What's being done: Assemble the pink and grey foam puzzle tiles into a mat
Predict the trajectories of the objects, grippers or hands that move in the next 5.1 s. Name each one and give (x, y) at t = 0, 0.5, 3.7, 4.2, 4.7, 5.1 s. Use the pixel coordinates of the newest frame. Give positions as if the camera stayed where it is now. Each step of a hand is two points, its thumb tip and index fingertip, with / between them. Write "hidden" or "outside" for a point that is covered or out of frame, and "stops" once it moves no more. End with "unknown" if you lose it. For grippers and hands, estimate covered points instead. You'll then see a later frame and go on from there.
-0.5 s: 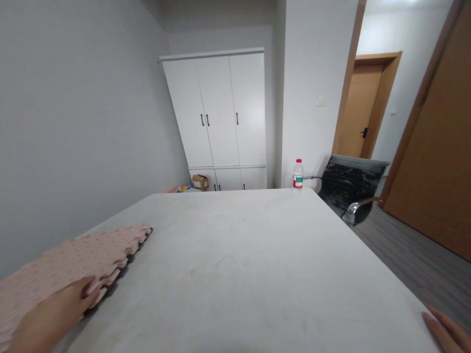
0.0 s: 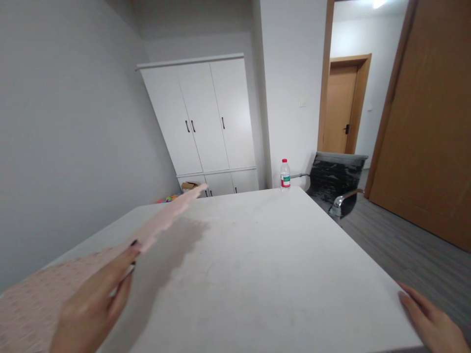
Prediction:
pink foam puzzle tile: hidden (331, 273) (324, 272) stops
pink foam puzzle tile: (48, 294) (48, 294) hidden (226, 286) stops
right hand: (402, 293)/(398, 288) (431, 311)/(418, 289) (398, 306)/(390, 287) stops

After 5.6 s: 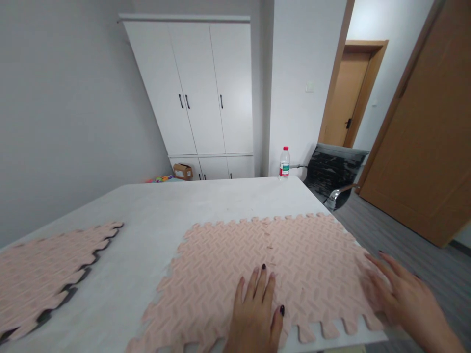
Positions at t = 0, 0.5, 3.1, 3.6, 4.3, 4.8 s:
pink foam puzzle tile: (43, 269) (43, 269) hidden (211, 184) (293, 201) (293, 202)
right hand: (362, 270)/(354, 252) (255, 230)/(259, 217) (333, 230)/(333, 220) (333, 230)/(332, 220) (334, 226)/(333, 217) (333, 227)/(330, 215)

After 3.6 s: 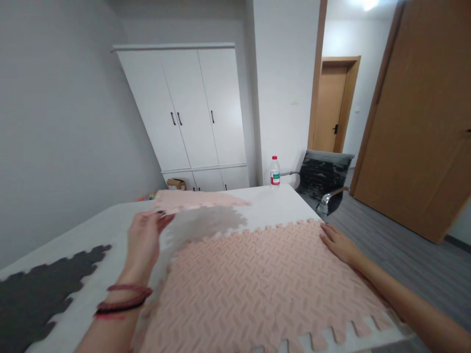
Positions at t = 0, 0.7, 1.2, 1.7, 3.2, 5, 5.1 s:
pink foam puzzle tile: (197, 200) (282, 209) (282, 210) (279, 205) stops
grey foam puzzle tile: (37, 294) (37, 294) (37, 294) (37, 294) (37, 294) hidden (48, 262)
left hand: (174, 209)/(175, 209) (256, 219)/(254, 217) (260, 220)/(257, 218) (264, 223)/(261, 220) (282, 235)/(282, 224) unknown
right hand: (322, 235)/(322, 226) (322, 232)/(322, 222) (320, 232)/(318, 221) (311, 222)/(311, 215) (285, 220)/(293, 208) (289, 216)/(292, 209) unknown

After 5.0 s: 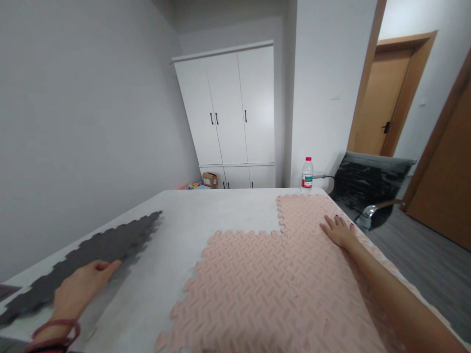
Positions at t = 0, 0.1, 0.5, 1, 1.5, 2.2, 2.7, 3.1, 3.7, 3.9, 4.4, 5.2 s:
grey foam puzzle tile: hidden (127, 228) (253, 200) (254, 211) stops

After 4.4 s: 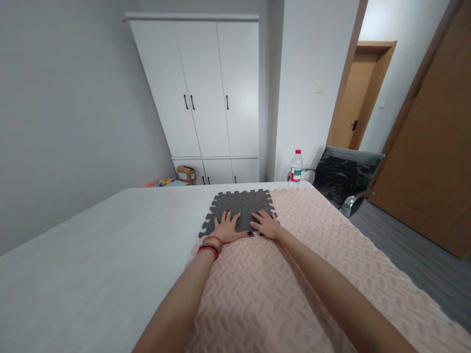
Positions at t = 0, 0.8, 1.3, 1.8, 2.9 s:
left hand: (248, 233)/(240, 214) (250, 213)/(247, 206) (271, 204)/(269, 197) (274, 199)/(272, 193) (262, 229)/(260, 216)
right hand: (250, 223)/(252, 215) (328, 217)/(329, 209) (328, 215)/(329, 207) (328, 214)/(329, 207) (329, 218)/(330, 210)

